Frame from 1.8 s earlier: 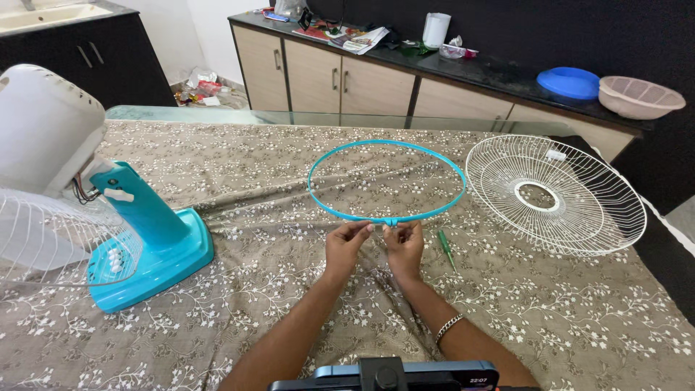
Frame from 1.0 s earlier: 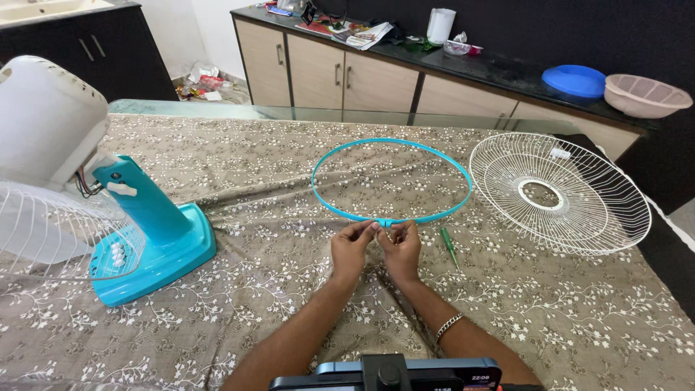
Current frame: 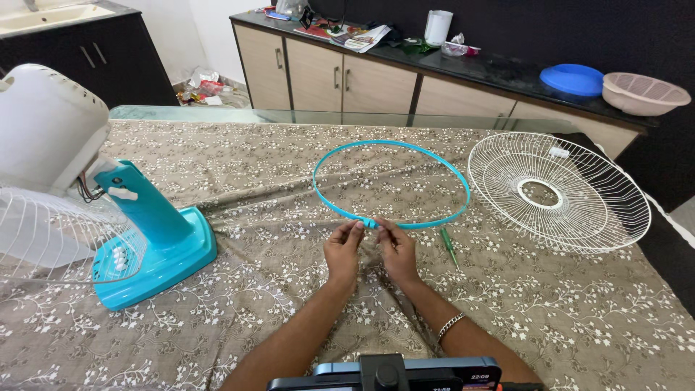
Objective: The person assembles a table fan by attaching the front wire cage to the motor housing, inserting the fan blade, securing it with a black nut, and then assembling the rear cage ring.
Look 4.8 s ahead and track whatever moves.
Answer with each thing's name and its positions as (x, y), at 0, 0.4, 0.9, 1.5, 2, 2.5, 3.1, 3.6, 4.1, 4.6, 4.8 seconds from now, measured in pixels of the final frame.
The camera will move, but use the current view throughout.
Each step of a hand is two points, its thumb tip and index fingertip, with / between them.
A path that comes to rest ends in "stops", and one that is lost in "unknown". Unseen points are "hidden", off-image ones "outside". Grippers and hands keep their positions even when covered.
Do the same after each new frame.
turquoise plastic cage ring: (391, 184) (394, 184) (396, 184) (396, 184) (395, 184) (395, 184) (391, 183) (382, 183) (362, 179) stops

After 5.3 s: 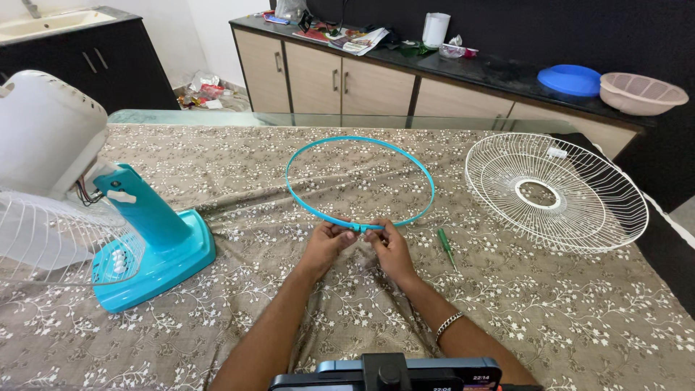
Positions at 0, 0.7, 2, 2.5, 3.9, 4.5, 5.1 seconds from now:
turquoise plastic cage ring: (361, 182) (360, 183) (360, 183) (361, 184) (345, 176) (368, 174) (394, 188)
green-handled screwdriver: (447, 248) (447, 248) (447, 248) (447, 248) (443, 229) (371, 240) (352, 243)
left hand: (350, 234)/(349, 223) (352, 235)/(350, 226) (352, 234)/(346, 225) (352, 232)/(348, 224) (327, 214)/(316, 207) (317, 211)/(312, 202) (318, 212)/(324, 214)
right hand: (369, 233)/(369, 225) (370, 234)/(371, 226) (370, 234)/(371, 228) (369, 235)/(370, 227) (437, 231)/(443, 232) (373, 245)/(376, 240) (360, 254)/(359, 241)

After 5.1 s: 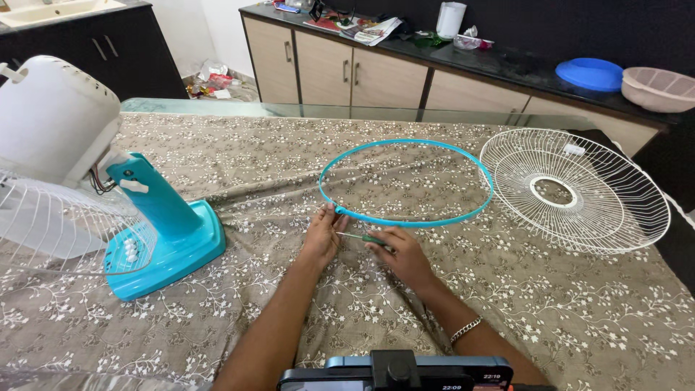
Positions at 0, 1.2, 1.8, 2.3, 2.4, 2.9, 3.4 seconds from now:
green-handled screwdriver: (364, 238) (375, 232) (374, 228) stops
left hand: (329, 205)/(335, 208) (341, 212)/(345, 212) (341, 211)/(341, 209) (345, 211)/(344, 209) stops
right hand: (371, 248)/(370, 235) (373, 242)/(370, 231) (380, 237)/(391, 230) stops

